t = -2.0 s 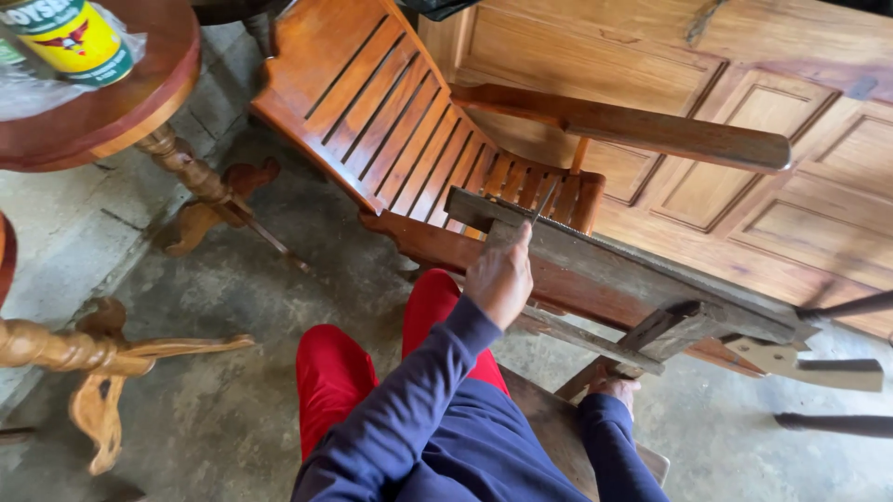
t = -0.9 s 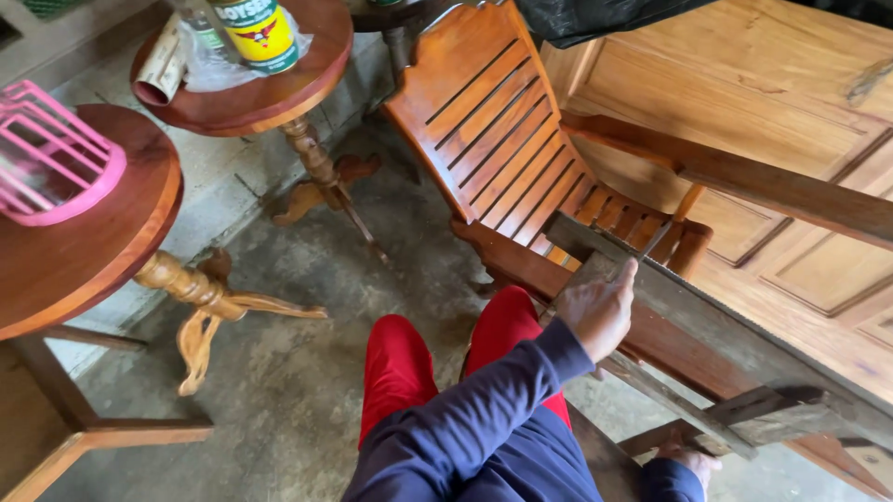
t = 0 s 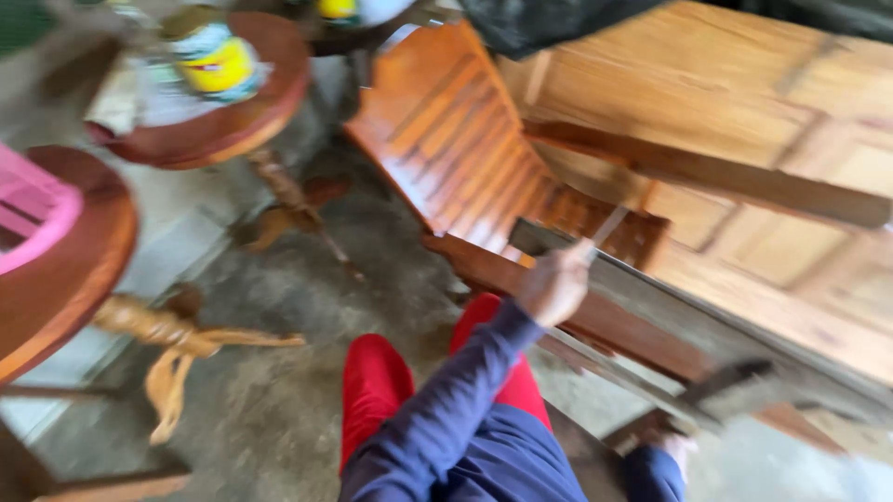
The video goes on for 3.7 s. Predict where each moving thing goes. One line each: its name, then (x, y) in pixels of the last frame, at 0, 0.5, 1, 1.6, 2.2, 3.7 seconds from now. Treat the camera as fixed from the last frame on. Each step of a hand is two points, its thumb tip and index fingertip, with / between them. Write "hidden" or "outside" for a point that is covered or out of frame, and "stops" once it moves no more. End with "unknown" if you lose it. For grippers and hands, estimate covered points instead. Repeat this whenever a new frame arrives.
slim metal hand file: (594, 241) (578, 255) (583, 256) (583, 260) (587, 254) (601, 261)
left hand: (585, 265)/(592, 250) (556, 291)/(561, 263) (558, 291)/(564, 263) (562, 298)/(569, 263) (570, 290)/(574, 253) (580, 311)/(585, 263)
right hand: (615, 359)/(647, 377) (643, 408)/(668, 434) (642, 400)/(664, 431) (645, 398)/(667, 427) (647, 399)/(670, 426) (632, 386)/(665, 410)

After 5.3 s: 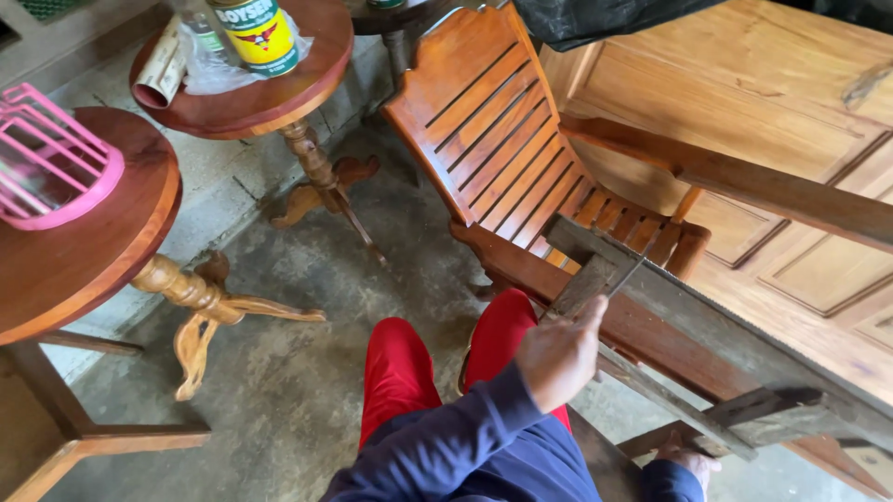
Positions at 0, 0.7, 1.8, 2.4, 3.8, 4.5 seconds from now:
slim metal hand file: (615, 289) (592, 294) (599, 294) (598, 290) (618, 266) (601, 287)
left hand: (593, 335)/(595, 294) (565, 336)/(575, 297) (572, 337)/(582, 300) (574, 335)/(580, 297) (598, 307)/(604, 265) (577, 327)/(584, 289)
right hand: (670, 434)/(713, 469) (655, 433)/(685, 465) (656, 430)/(682, 461) (657, 432)/(684, 463) (655, 435)/(687, 467) (656, 433)/(683, 460)

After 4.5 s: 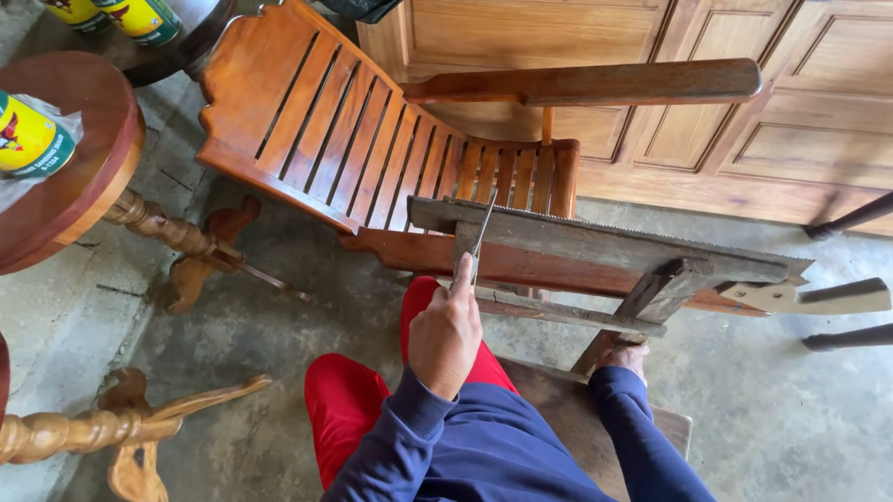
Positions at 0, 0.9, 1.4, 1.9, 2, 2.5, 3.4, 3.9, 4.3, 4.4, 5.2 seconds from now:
slim metal hand file: (477, 244) (484, 229) (482, 238) (480, 239) (480, 245) (468, 243) (493, 209) (489, 205) (483, 222) (487, 210) (478, 229)
left hand: (471, 292)/(463, 253) (477, 274)/(471, 230) (473, 292)/(468, 245) (474, 296)/(466, 248) (472, 302)/(464, 254) (466, 296)/(455, 252) (487, 260)/(480, 216) (481, 255)/(476, 210) (478, 268)/(473, 224) (482, 256)/(475, 216) (471, 277)/(466, 233)

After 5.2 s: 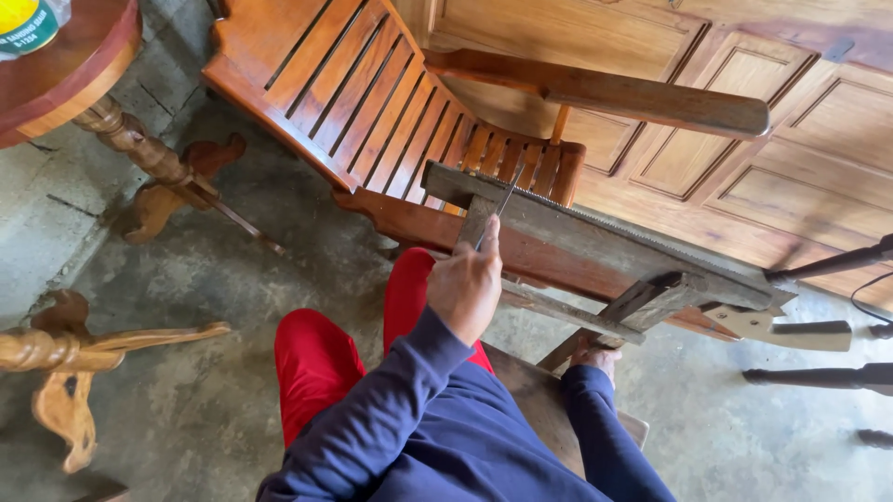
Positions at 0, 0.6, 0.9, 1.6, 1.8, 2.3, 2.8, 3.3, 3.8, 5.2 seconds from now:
slim metal hand file: (502, 208) (511, 195) (499, 211) (507, 195) (501, 208) (502, 212) (498, 213) (494, 216) (496, 217) (485, 229)
left hand: (486, 255)/(489, 210) (498, 240)/(498, 198) (482, 260)/(486, 214) (491, 236)/(493, 196) (484, 252)/(487, 209) (487, 253)/(488, 212) (484, 252)/(487, 211) (482, 249)/(484, 211) (484, 253)/(487, 213) (471, 282)/(471, 235)

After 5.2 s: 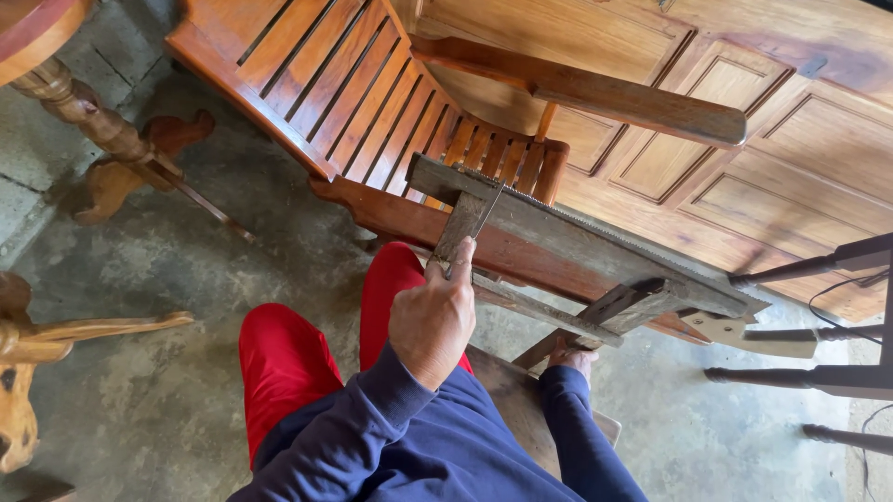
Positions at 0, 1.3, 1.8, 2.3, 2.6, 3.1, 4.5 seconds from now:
slim metal hand file: (479, 229) (503, 189) (507, 184) (500, 190) (490, 210) stops
left hand: (462, 282)/(464, 234) (489, 232)/(491, 195) (496, 217)/(497, 187) (489, 226)/(488, 190) (480, 249)/(479, 212) (472, 265)/(477, 217) (476, 257)/(477, 214)

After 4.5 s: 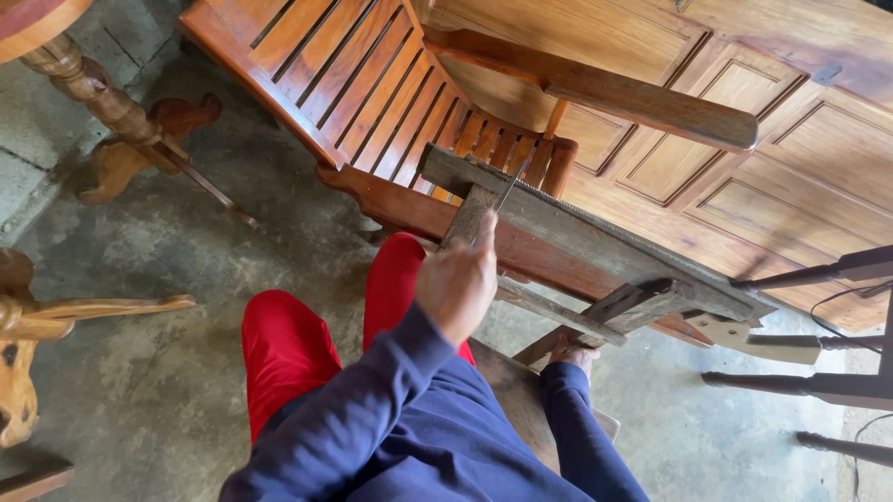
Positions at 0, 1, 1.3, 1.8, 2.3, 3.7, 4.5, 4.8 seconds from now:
slim metal hand file: (500, 204) (505, 190) (517, 179) (511, 185) (515, 188) (516, 178) (499, 210) (499, 212)
left hand: (485, 251)/(487, 207) (498, 222)/(496, 189) (504, 212)/(504, 179) (497, 224)/(501, 189) (499, 224)/(504, 189) (499, 213)/(505, 176) (478, 264)/(483, 221) (480, 265)/(484, 223)

